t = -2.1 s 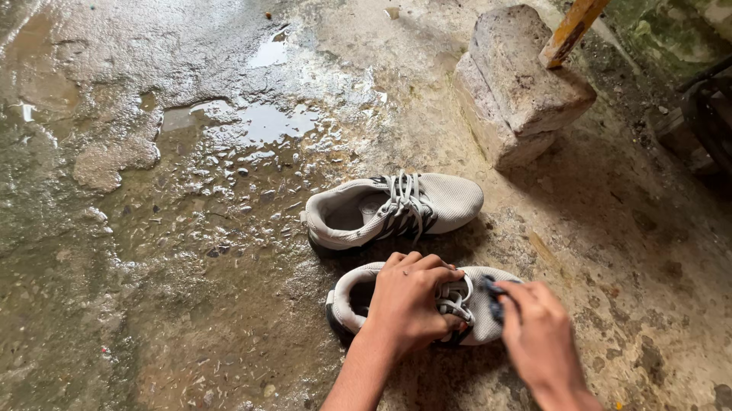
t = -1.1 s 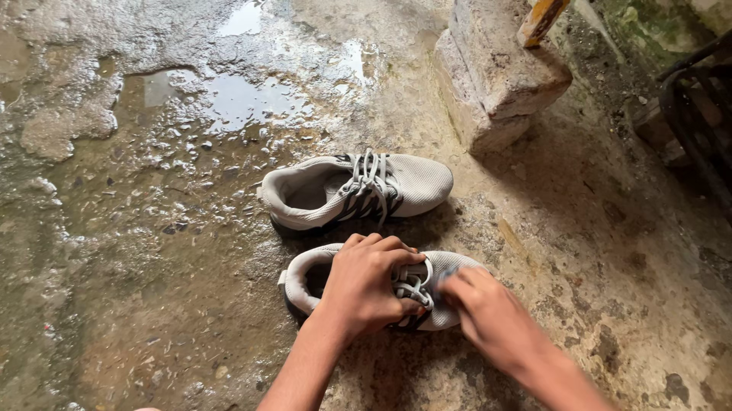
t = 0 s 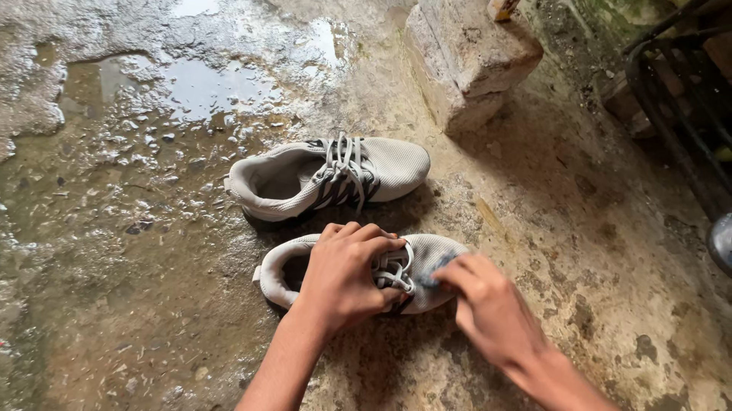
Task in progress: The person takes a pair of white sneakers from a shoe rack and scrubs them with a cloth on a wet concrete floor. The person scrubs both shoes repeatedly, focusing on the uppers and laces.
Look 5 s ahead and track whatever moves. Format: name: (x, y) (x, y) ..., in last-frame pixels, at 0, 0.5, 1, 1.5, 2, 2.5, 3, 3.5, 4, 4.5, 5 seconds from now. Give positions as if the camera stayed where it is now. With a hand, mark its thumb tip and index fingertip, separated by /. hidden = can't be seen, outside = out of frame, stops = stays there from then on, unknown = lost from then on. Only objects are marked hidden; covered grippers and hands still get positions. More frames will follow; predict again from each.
white sneaker with black stripes: (366, 274) (365, 272) (373, 276) (375, 278) (376, 274) (376, 276) (376, 277) (373, 275) (379, 282) stops
blue-grey patterned cloth: (440, 271) (458, 257) (460, 262) (426, 292) (457, 251) (471, 253) (436, 246) (427, 255) (472, 273) (439, 308) (429, 313)
left hand: (395, 296)/(397, 249) (396, 294)/(400, 244) (398, 284)/(401, 238) (398, 289)/(405, 244) (400, 293)/(402, 249) (401, 293)/(389, 251) (401, 294)/(388, 250) (397, 296)/(389, 248) (397, 289)/(391, 246) (393, 257)/(393, 237) (390, 257)/(392, 240)
right hand: (467, 296)/(437, 282) (479, 284)/(452, 265) (492, 300)/(457, 280) (461, 306)/(438, 301) (466, 277)/(442, 255) (490, 259)/(467, 250) (465, 263)/(443, 241) (451, 284)/(427, 262) (488, 299)/(461, 274) (443, 300)/(437, 294) (445, 304)/(439, 290)

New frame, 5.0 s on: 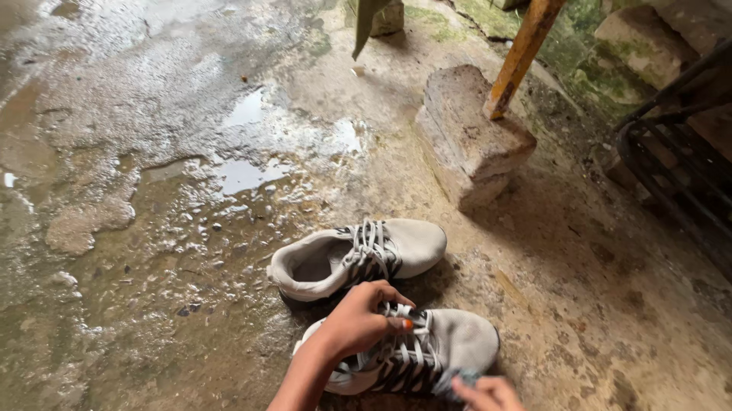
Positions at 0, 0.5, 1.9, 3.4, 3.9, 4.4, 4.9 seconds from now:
white sneaker with black stripes: (399, 353) (399, 355) (399, 353) (394, 339) stops
blue-grey patterned cloth: (459, 384) (473, 347) (456, 318) (475, 330) (469, 339) (482, 331) (478, 323)
right hand: (474, 373)/(466, 359) (492, 371)/(463, 353) (473, 337)/(454, 315) (481, 362)/(461, 341) (478, 373)/(452, 352) (491, 363)/(469, 344) (487, 358)/(463, 332)

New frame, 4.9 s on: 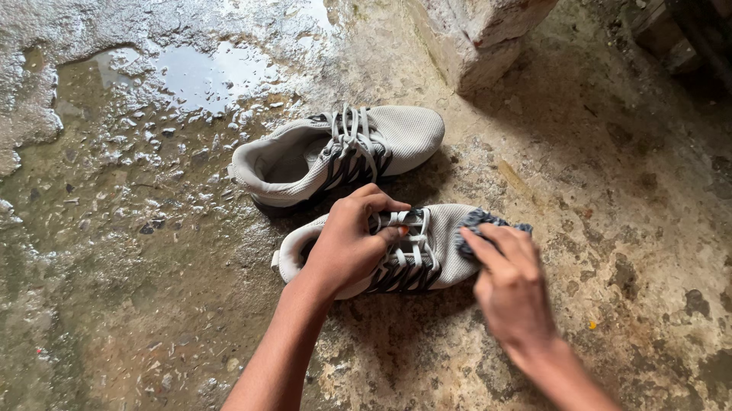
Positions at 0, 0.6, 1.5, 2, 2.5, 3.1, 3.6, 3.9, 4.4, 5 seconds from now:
white sneaker with black stripes: (388, 250) (399, 265) (397, 265) (398, 272) (388, 262) (386, 257) (386, 269) (382, 263) stops
blue-grey patterned cloth: (485, 228) (477, 237) (470, 233) (468, 258) (456, 255) (477, 252) (443, 219) (411, 220) (370, 227) (389, 234)
left hand: (402, 235)/(406, 212) (406, 246)/(407, 221) (397, 247)/(406, 231) (406, 269)/(417, 252) (378, 237)/(406, 220) (379, 236)/(406, 216) (336, 263)/(343, 221) (314, 245)/(319, 223) (304, 243)/(311, 229) (303, 240)/(311, 228)
right hand: (493, 263)/(468, 238) (471, 270)/(444, 254) (481, 258)/(468, 248) (478, 266)/(464, 251) (458, 275)/(442, 244) (477, 282)/(448, 257) (469, 245)/(451, 214) (430, 236)/(409, 217) (412, 252)/(372, 226) (429, 255)/(381, 241)

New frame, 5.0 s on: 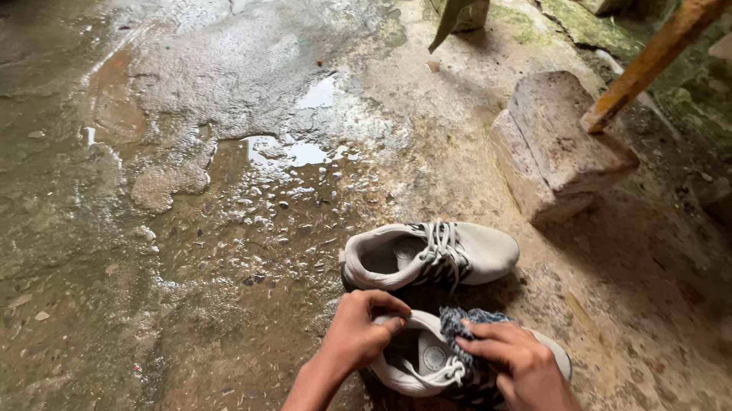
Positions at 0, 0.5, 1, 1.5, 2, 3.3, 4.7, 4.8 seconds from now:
white sneaker with black stripes: (460, 357) (467, 355) (473, 348) (467, 346) (472, 349) stops
blue-grey patterned cloth: (467, 331) (551, 326) (508, 360) (496, 364) (477, 343) (578, 339) (539, 358) (521, 380)
left hand: (399, 320)/(405, 310) (449, 364)/(437, 348) (445, 339)/(433, 330) (447, 334)/(432, 318) (444, 329)/(435, 305) (446, 339)/(444, 306) (442, 346)/(441, 314) (445, 345)/(443, 310)
right hand: (502, 360)/(459, 336) (582, 360)/(559, 322) (508, 381)/(503, 357) (491, 398)/(472, 363) (484, 401)/(464, 346) (594, 400)/(576, 348) (542, 403)/(527, 366) outside/(516, 384)

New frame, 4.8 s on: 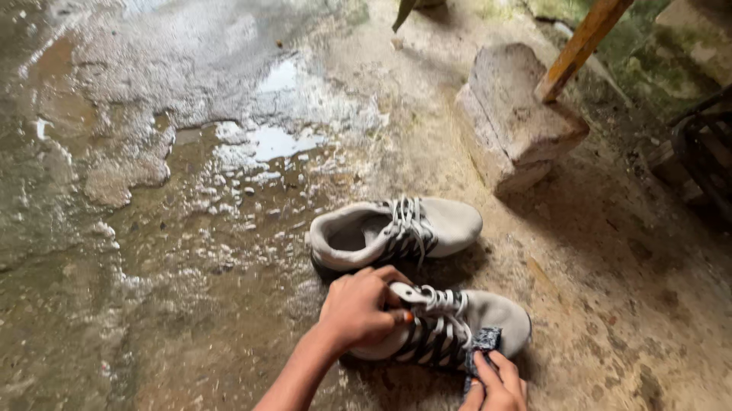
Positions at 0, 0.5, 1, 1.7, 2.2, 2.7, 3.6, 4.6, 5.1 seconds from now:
white sneaker with black stripes: (432, 326) (432, 327) (425, 331) (426, 328) (428, 330) (428, 325) (402, 314) (412, 323) (419, 336)
blue-grey patterned cloth: (484, 349) (476, 384) (475, 384) (525, 324) (518, 327) (520, 334) (460, 287) (399, 342) (502, 326)
left hand: (406, 322)/(404, 288) (409, 324)/(405, 290) (405, 325)/(402, 290) (404, 326)/(402, 291) (404, 327)/(403, 292) (405, 323)/(402, 290) (342, 281)/(345, 285) (347, 327)/(352, 289) (341, 322)/(359, 292)
right hand: (482, 380)/(479, 353) (494, 386)/(490, 359) (478, 385)/(486, 354) (518, 345)/(527, 317) (524, 355)/(518, 320) (516, 366)/(513, 333) (462, 320)/(449, 286) (392, 370)/(377, 369) (520, 340)/(507, 318)

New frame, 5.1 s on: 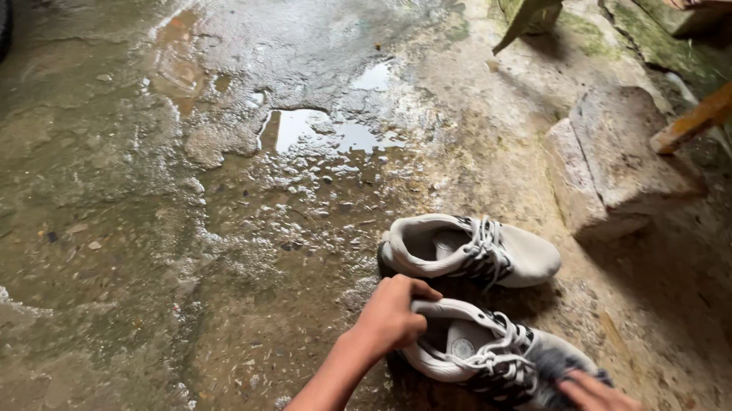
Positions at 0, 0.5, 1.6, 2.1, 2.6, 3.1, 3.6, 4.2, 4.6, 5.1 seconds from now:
blue-grey patterned cloth: (558, 372) (571, 364) (478, 326) (481, 317) (520, 322) (566, 338) (568, 355) (560, 370) (559, 375) (573, 358)
left hand: (416, 324)/(435, 299) (421, 322)/(439, 299) (418, 333)/(427, 326) (419, 333)/(429, 327) (421, 322)/(429, 319) (420, 324)/(434, 317) (424, 317)/(437, 310) (426, 320)/(438, 312) (425, 315)/(439, 306) (429, 316)/(442, 306)
right hand: (577, 393)/(566, 365) (582, 393)/(580, 356) (509, 354)/(486, 319) (508, 345)/(486, 307) (542, 354)/(516, 319) (588, 385)/(567, 345) outside/(565, 372) (562, 403)/(554, 371) (561, 402)/(562, 380) (576, 393)/(576, 373)

